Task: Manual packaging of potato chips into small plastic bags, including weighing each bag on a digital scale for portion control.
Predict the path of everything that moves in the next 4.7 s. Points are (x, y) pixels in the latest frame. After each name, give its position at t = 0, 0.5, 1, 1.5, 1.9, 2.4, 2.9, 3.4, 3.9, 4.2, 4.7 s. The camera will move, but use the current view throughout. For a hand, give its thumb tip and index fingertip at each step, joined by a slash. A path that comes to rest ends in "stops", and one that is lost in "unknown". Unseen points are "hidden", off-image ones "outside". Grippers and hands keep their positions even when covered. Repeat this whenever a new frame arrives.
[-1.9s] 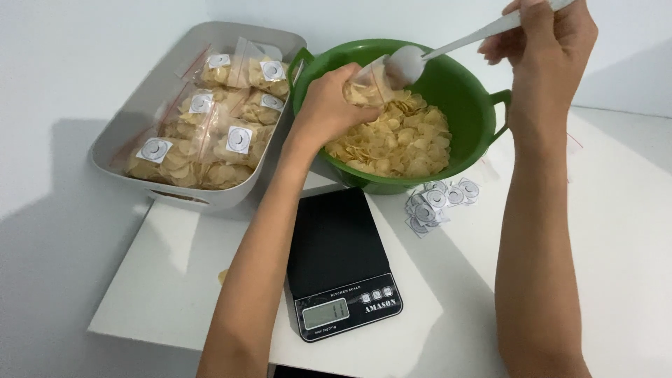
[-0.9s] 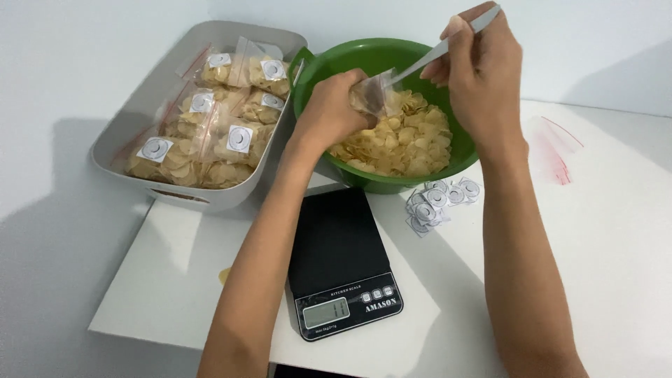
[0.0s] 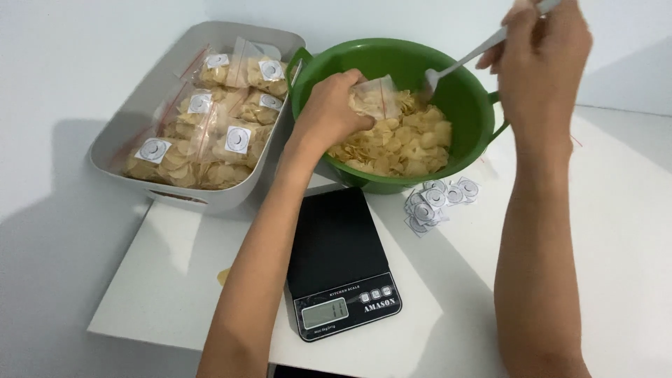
clear zip bag of chips, unlabeled: (371, 100) (347, 78) (353, 128) (311, 212) (302, 233) (312, 240) (320, 243) stops
metal spoon: (478, 50) (418, 114) (420, 168) (420, 168) (420, 168) (420, 168) (420, 168) (420, 168) (414, 166) stops
left hand: (372, 126)/(363, 101) (368, 58)/(345, 50) (382, 180)/(358, 96) (353, 242)/(335, 203) (307, 225)/(295, 200) (291, 241)/(287, 226) (293, 247)/(278, 230) (247, 244)/(247, 228) (249, 244)/(254, 238) (251, 242)/(254, 260) (277, 237)/(281, 250)
right hand: (527, 18)/(512, 27) (422, 96)/(429, 114) (470, 149)/(489, 73) (389, 182)/(390, 147) (315, 286)/(349, 242) (340, 269)/(342, 228) (346, 270)/(337, 225) (400, 196)/(399, 184) (417, 157)/(415, 158) (413, 156)/(412, 163) (411, 154)/(408, 159)

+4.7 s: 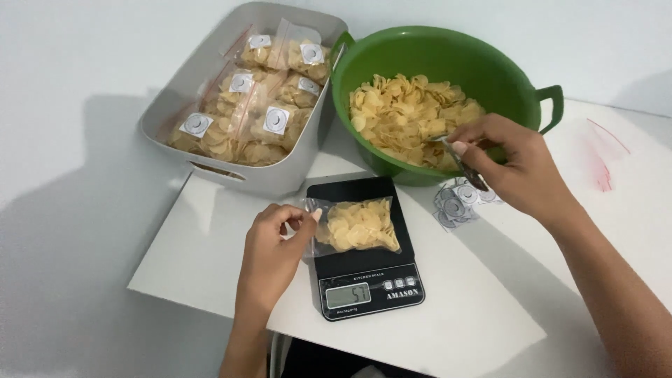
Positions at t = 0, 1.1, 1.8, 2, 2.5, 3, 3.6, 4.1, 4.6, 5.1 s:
clear zip bag of chips, unlabeled: (353, 225) (451, 58) (430, 44) (409, 46) (413, 56) (420, 67) (425, 73) (428, 77) (429, 83) (430, 86)
metal spoon: (458, 160) (476, 163) (476, 163) (476, 163) (474, 123) (582, 24) (498, 45) (509, 45) (509, 50) (499, 55)
left hand: (315, 215)/(317, 229) (497, 36)/(467, 18) (445, 89)/(415, 3) (430, 80)/(402, 29) (431, 96)/(407, 51) (424, 101)/(410, 50) (430, 115)/(426, 62) (429, 115)/(431, 72) (424, 121)/(432, 71) (423, 122)/(430, 81)
right hand: (459, 144)/(454, 149) (434, 90)/(427, 43) (463, 51)/(517, 4) (446, 153)/(479, 129) (474, 138)/(468, 124) (616, 18)/(610, 26) (543, 9)/(518, 34) (551, 4)/(525, 36) (544, 4)/(516, 40) (517, 11)/(497, 48)

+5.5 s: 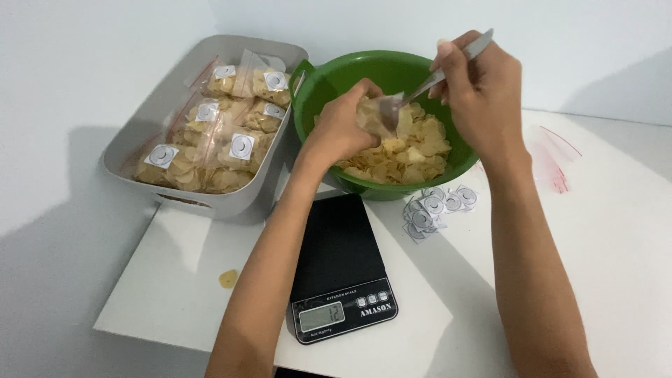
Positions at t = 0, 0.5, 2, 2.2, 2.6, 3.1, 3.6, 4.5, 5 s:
clear zip bag of chips, unlabeled: (380, 114) (381, 112) (408, 111) (423, 125) (415, 118) (356, 103) (309, 212) (331, 239) (328, 240)
metal spoon: (434, 79) (477, 65) (409, 178) stops
left hand: (374, 143)/(381, 105) (374, 140)/(376, 102) (411, 145)/(420, 113) (419, 167)/(423, 127) (420, 163)/(422, 131) (357, 146)/(353, 109) (339, 223)/(288, 185) (332, 240)/(277, 212) (255, 243)/(256, 234)
right hand: (446, 38)/(437, 75) (500, 20)/(487, 54) (468, 59)/(461, 79) (429, 97)/(430, 71) (419, 70)/(424, 70) (427, 57)/(420, 61) (387, 125)/(400, 108) (385, 125)/(397, 112) (384, 128)/(391, 118)

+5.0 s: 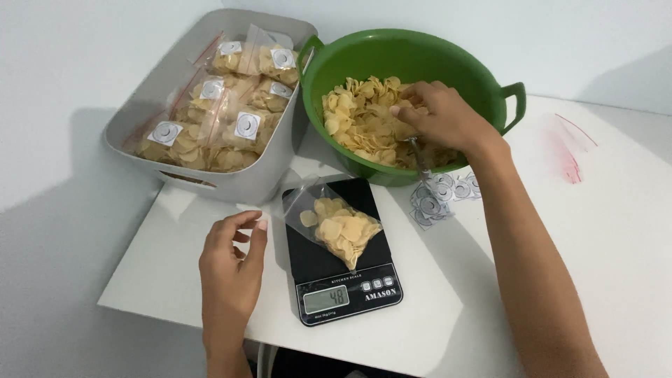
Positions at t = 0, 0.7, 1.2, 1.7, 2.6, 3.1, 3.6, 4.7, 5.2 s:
clear zip bag of chips, unlabeled: (336, 224) (336, 224) (335, 223) (341, 155) (421, 62) (350, 52) (353, 65) (369, 67) (368, 65)
metal spoon: (419, 158) (419, 158) (419, 158) (419, 158) (419, 158) (419, 158) (484, 53) (439, 93) (432, 105)
left hand: (260, 224)/(261, 215) (268, 215)/(268, 205) (279, 193)/(286, 198) (326, 134)/(336, 128) (428, 113)/outside (384, 70)/(338, 30) (385, 53)/(372, 40) (394, 73)/(357, 31) (393, 69)/(371, 51)
right hand: (395, 109)/(402, 100) (395, 114)/(396, 112) (398, 117)/(398, 110) (405, 93)/(403, 94) (409, 69)/outside (462, 133)/(400, 134) (477, 49)/(466, 68) (415, 96)/(416, 108) (424, 109)/(415, 113)

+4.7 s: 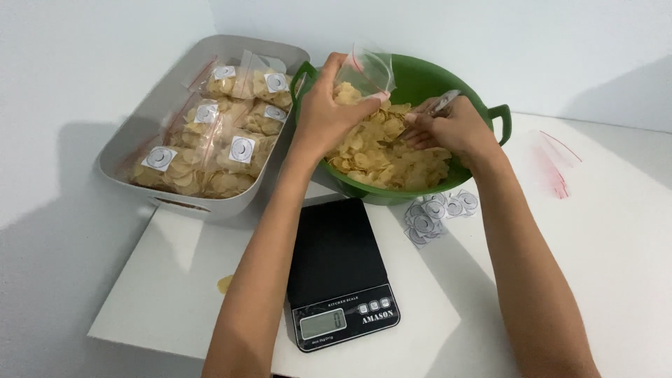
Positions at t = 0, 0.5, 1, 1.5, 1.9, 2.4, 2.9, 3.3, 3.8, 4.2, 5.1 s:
clear zip bag of chips, unlabeled: (358, 90) (356, 90) (337, 85) (340, 77) (378, 97) (369, 86) (367, 89) (364, 85) (360, 83) (356, 81) (373, 89)
metal spoon: (425, 116) (419, 127) (404, 131) (432, 93) (477, 68) (461, 79) (410, 119) (412, 127) (402, 132) (401, 131) (466, 74)
left hand: (382, 98)/(346, 57) (380, 94)/(359, 77) (360, 67)/(341, 55) (373, 69)/(344, 56) (401, 113)/(373, 82) (391, 100)/(358, 66) (387, 99)/(357, 63) (385, 96)/(353, 60) (389, 88)/(358, 67) (385, 83)/(353, 60) (399, 104)/(359, 67)
right hand: (403, 118)/(404, 128) (412, 129)/(403, 133) (414, 118)/(408, 124) (450, 85)/(442, 87) (490, 56)/(484, 64) (482, 57)/(463, 63) (410, 95)/(402, 119) (419, 104)/(416, 117) (407, 116)/(401, 127) (417, 110)/(413, 118) (501, 65)/(489, 70)

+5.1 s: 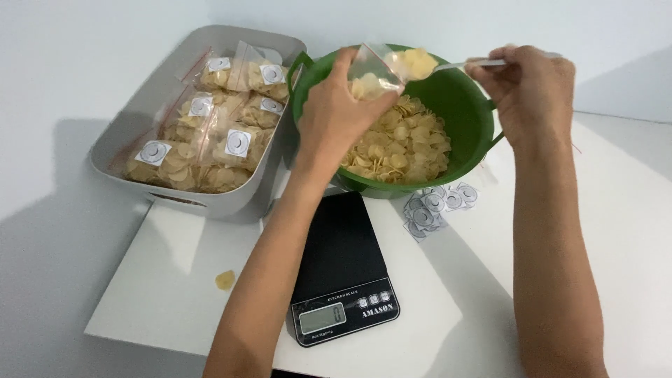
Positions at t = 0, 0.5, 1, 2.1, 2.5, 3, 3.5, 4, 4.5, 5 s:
clear zip bag of chips, unlabeled: (371, 81) (376, 80) (375, 79) (357, 68) (333, 61) (339, 59) (369, 78) (379, 87) (374, 80) (369, 76)
metal spoon: (467, 64) (454, 57) (424, 94) (403, 127) (400, 124) (429, 98) (473, 71) (462, 63) (470, 61) (422, 118)
left hand: (397, 95)/(357, 58) (401, 100)/(366, 74) (397, 94)/(358, 63) (380, 77)/(345, 47) (360, 55)/(318, 31) (368, 63)/(334, 35) (395, 97)/(362, 62) (397, 111)/(366, 73) (396, 99)/(363, 64) (391, 90)/(357, 52)
right hand: (503, 55)/(491, 59) (481, 31)/(476, 45) (440, 69)/(434, 79) (415, 105)/(408, 118) (419, 98)/(411, 112) (462, 79)/(453, 85) (515, 55)/(503, 63) (491, 42)/(484, 49) (499, 25)/(481, 49) (422, 97)/(416, 115)

